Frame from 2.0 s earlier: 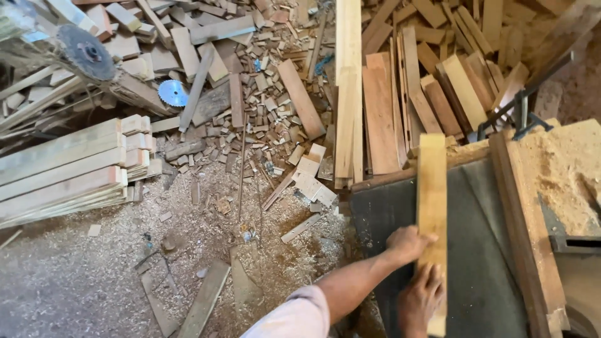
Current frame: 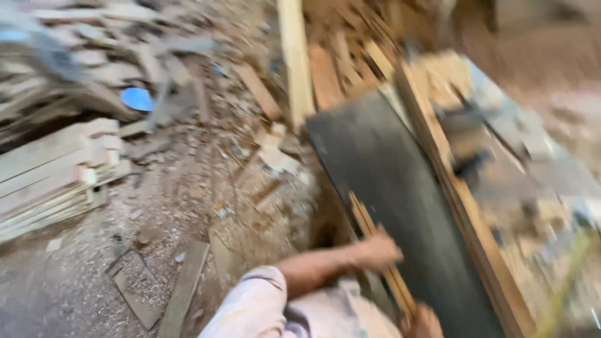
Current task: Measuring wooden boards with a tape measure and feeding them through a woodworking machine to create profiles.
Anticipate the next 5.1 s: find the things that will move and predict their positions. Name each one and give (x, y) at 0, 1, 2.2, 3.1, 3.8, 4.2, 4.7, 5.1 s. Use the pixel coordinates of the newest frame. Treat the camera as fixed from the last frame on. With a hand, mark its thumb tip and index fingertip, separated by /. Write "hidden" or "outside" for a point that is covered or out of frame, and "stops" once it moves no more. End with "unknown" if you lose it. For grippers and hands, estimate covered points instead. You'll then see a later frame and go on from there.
yellowish grooved wooden board: (386, 263) (396, 281) outside (488, 310) (487, 290) (472, 266) (464, 240) (456, 213)
left hand: (386, 262)/(388, 262) (362, 222)/(363, 209) (450, 293)/(434, 302) (477, 264)/(463, 280) (476, 245)/(464, 263) (474, 231)/(450, 244) (463, 207)/(438, 217) (455, 183)/(434, 193)
right hand: (399, 312)/(416, 308) outside outside outside (493, 337)/(501, 331) (485, 326)/(488, 325) (477, 289)/(482, 288) (472, 264)/(473, 258)

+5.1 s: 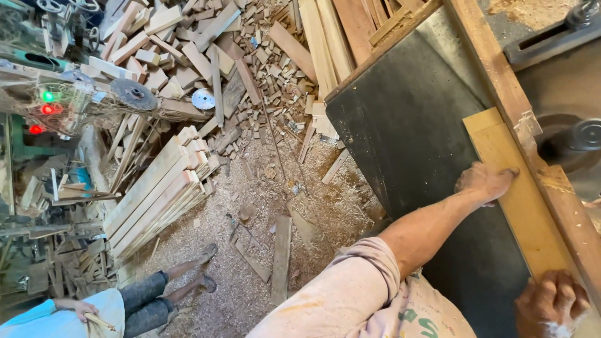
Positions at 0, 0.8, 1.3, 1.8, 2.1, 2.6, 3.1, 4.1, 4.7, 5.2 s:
yellowish grooved wooden board: (525, 208) (491, 148) (476, 110) (469, 67) (458, 42) (417, 37) (379, 97) (402, 202) (397, 208) (398, 203)
left hand: (519, 168)/(492, 177) (482, 99)/(457, 118) (470, 84)/(452, 103) (471, 74)/(453, 97) (458, 51)/(442, 75) (424, 49)/(410, 65) (394, 130)/(374, 107) (386, 234)/(384, 229) (377, 240)/(373, 236) (362, 250)/(359, 248)
right hand: (549, 281)/(551, 273) (508, 203)/(516, 196) (476, 186)/(481, 166) (472, 130)/(471, 116) (461, 101)/(460, 90) (421, 99)/(425, 78) (381, 186)/(405, 161) (440, 301)/(456, 283) (436, 312)/(459, 285) (428, 276)/(455, 259)

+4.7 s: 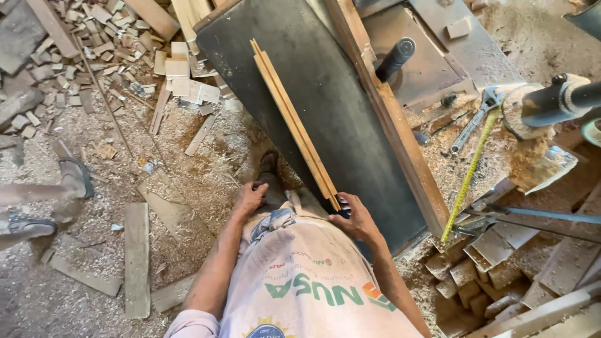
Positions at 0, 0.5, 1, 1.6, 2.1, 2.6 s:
yellowish grooved wooden board: (296, 126) (292, 129) (255, 121) (143, 17) outside outside
left hand: (267, 183)/(261, 184) (255, 194)/(250, 196) (263, 163)/(254, 155) (179, 52)/(151, 48) (154, 9)/(132, 21) (206, 72)/(187, 59)
right hand: (329, 220)/(340, 196) (318, 197)/(333, 180) (284, 185)/(294, 176) (244, 102)/(258, 83) (225, 94)/(234, 74) (245, 101)/(254, 91)

